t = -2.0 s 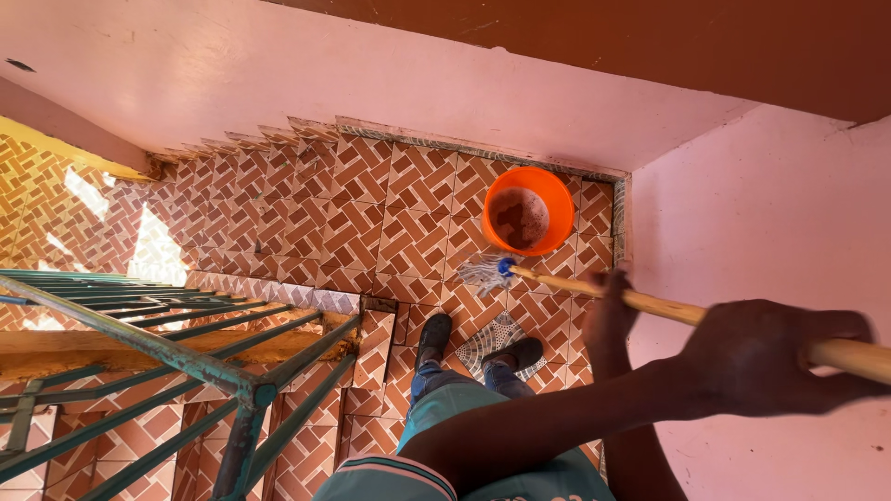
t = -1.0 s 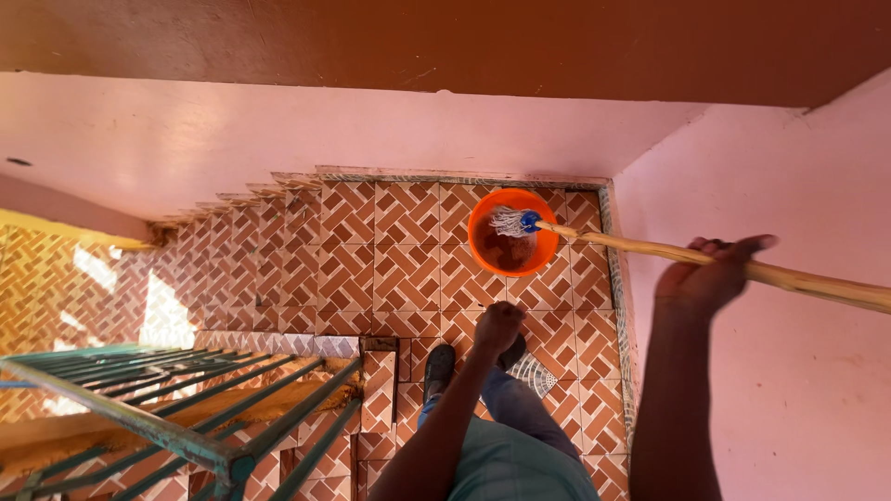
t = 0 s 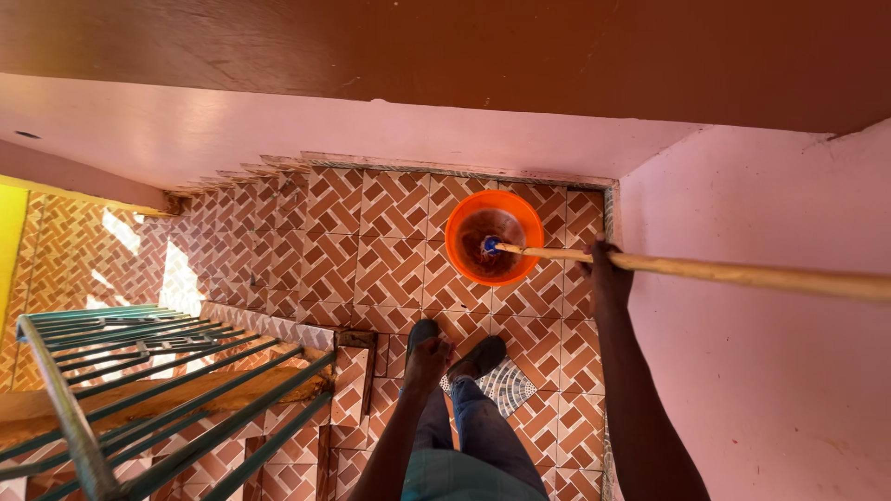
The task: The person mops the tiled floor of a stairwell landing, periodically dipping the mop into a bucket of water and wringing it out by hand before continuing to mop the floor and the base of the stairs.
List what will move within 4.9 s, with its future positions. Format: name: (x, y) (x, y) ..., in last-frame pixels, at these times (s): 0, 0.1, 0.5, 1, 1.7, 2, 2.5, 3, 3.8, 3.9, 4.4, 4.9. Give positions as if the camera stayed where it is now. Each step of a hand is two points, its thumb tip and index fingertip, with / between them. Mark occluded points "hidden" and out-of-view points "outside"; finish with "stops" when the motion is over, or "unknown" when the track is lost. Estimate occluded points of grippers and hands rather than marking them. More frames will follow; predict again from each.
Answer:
string mop with wooden handle: (626, 262) (617, 270) (572, 276) (528, 293) (510, 304) (506, 296) (504, 296) (511, 298) (508, 302) (509, 306) (501, 285) (497, 293)
left hand: (447, 339)/(453, 350) (453, 336)/(457, 347) (473, 316)/(476, 326) (531, 281)/(530, 283) (479, 279)/(481, 289) (492, 241)/(487, 257) (488, 255)/(484, 258) (474, 253)/(474, 260) (483, 270)/(485, 280) (486, 268)/(489, 275) (499, 243)/(508, 262) (487, 253)/(500, 268)
right hand: (599, 237)/(590, 252) (584, 246)/(578, 254) (553, 258)/(551, 259) (552, 335)/(546, 331) (509, 282)/(505, 289) (504, 288)/(500, 294) (504, 293)/(497, 299) (511, 269)/(509, 269) (504, 260)/(508, 251) (502, 262)/(505, 255) (499, 284)/(503, 287) (521, 234)/(484, 242)

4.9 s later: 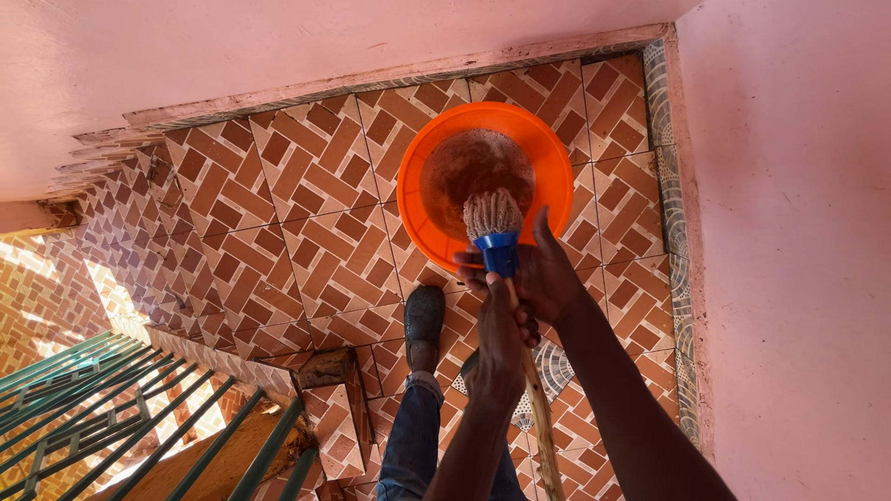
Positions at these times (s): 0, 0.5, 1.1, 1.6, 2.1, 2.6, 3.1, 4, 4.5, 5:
string mop with wooden handle: (528, 359) (527, 325) (543, 345) (557, 359) (559, 354) (507, 307) (511, 307) (565, 353) (514, 327) (505, 321)
left hand: (486, 276)/(521, 297) (475, 298)/(535, 329) (508, 286)/(548, 304) (468, 232)/(555, 197) (606, 208)/(600, 199) (555, 198)/(549, 176) (545, 198)/(533, 202) (571, 218)/(583, 211) (567, 202)/(557, 206) (536, 203)/(532, 215)
right hand: (550, 213)/(475, 241) (568, 211)/(489, 214) (588, 241)/(497, 242) (617, 265)/(519, 288) (570, 318)/(535, 310) (481, 245)/(483, 236) (492, 248)/(491, 248) (579, 347)/(546, 355) (493, 271)/(490, 269) (482, 257)/(479, 266)

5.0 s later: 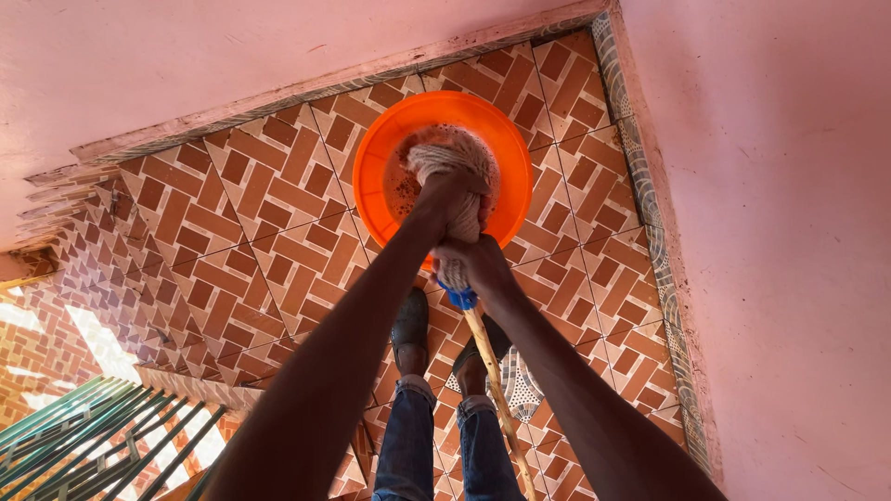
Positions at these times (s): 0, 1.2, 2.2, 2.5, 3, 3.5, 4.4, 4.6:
string mop with wooden handle: (469, 313) (509, 359) (487, 335) (484, 334) (499, 337) (527, 332) (492, 333) (496, 334)
left hand: (486, 189)/(485, 202) (450, 227)/(498, 231) (480, 191)/(471, 186) (470, 197)/(462, 193) (499, 184)/(477, 193) (440, 166)/(470, 131) (463, 171)/(465, 185) (458, 171)/(461, 183)
right hand: (437, 250)/(437, 260) (532, 234)/(460, 245) (431, 255)/(444, 245) (430, 255)/(470, 230) (477, 266)/(467, 266) (561, 300)/(480, 310) (448, 266)/(473, 246) (453, 269)/(494, 224)

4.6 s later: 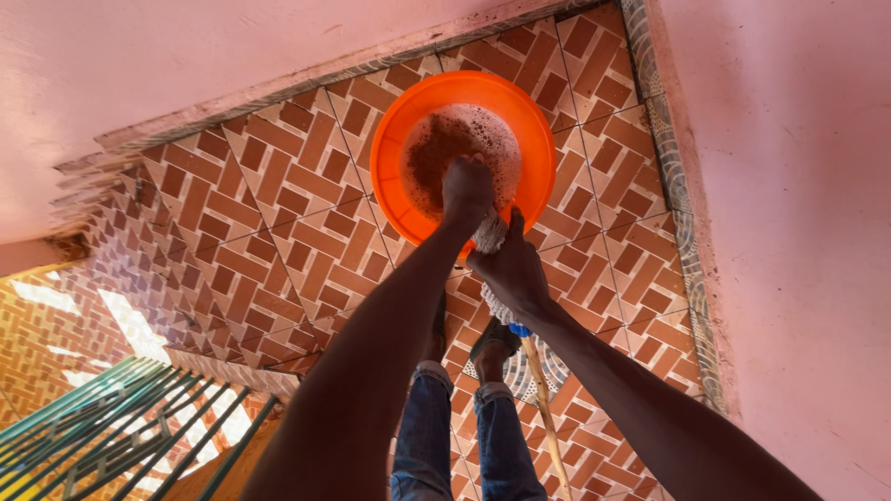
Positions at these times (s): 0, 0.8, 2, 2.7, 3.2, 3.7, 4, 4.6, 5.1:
string mop with wooden handle: (517, 324) (538, 326) (525, 344) (519, 329) (531, 339) (549, 317) (554, 310) (521, 303) (549, 330)
left hand: (478, 155)/(481, 167) (419, 157)/(524, 113) (503, 142)/(506, 171) (488, 155)/(498, 170) (453, 166)/(467, 175) (411, 185)/(438, 210) (413, 232)/(426, 247) (455, 261)/(462, 258) (567, 343)/(571, 367)
right hand: (472, 258)/(515, 210) (545, 301)/(482, 305) (481, 269)/(483, 275) (473, 248)/(485, 247) (478, 248)/(512, 226) (522, 216)/(555, 185) (523, 227)/(551, 186) (516, 201)/(521, 182) (596, 262)/(596, 237)

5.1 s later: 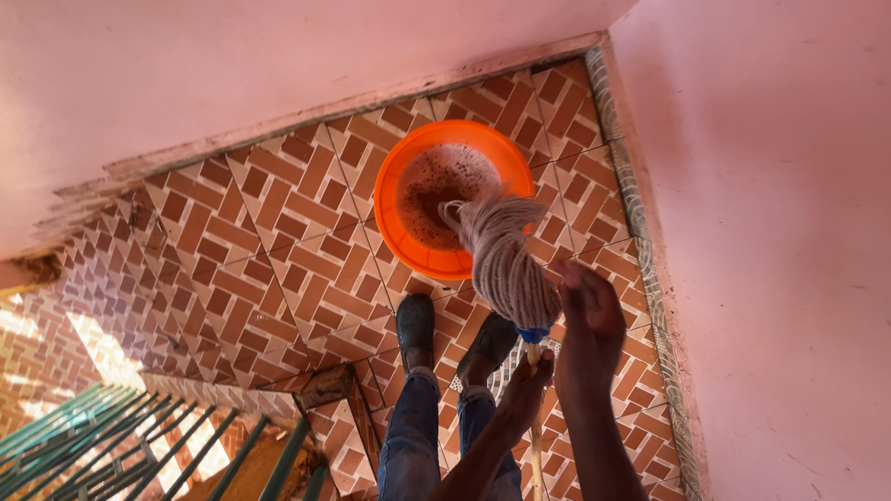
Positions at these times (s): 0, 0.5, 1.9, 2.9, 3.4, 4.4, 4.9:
string mop with wooden handle: (532, 341) (612, 376) hidden hidden outside outside outside
left hand: (547, 352)/(550, 373) (595, 340)/(629, 386) outside outside outside outside outside
right hand: (569, 283)/(568, 264) outside unknown

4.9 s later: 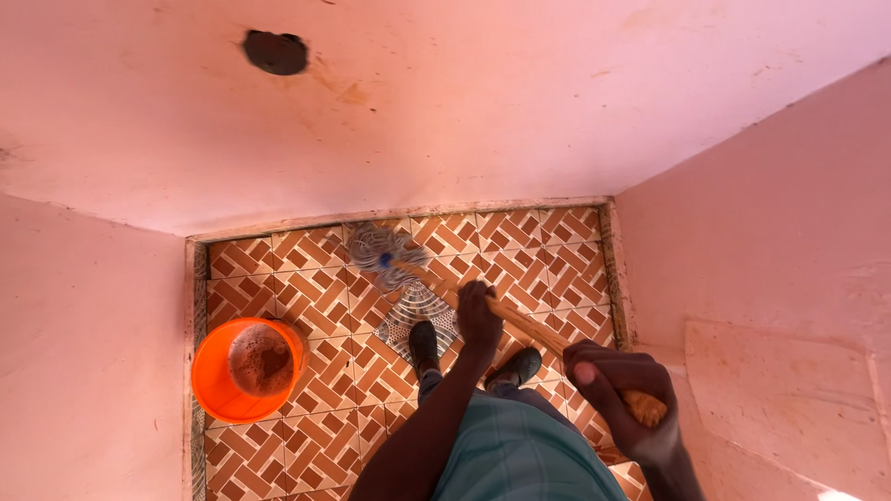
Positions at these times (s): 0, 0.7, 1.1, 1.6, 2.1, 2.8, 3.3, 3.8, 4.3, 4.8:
string mop with wooden handle: (508, 315) (705, 329) (642, 339) (600, 335) (734, 353) (692, 353) (601, 324) (561, 237) (523, 305) (579, 237)
left hand: (492, 287)/(486, 288) (707, 341)/(693, 338) (642, 365)/(641, 346) (602, 351)/(604, 349) (722, 364)/(707, 361) (672, 364)/(669, 360) (573, 309)/(570, 316) (565, 225)/(560, 226) (513, 289)/(508, 287) (544, 216)/(546, 217)
right hand: (586, 359)/(603, 396) (879, 421)/(820, 416) outside (880, 382)/(850, 430) (841, 413)/(816, 449) outside (822, 241)/(806, 298) (754, 71)/(765, 129) (581, 144)/(607, 177) (657, 35)/(691, 74)

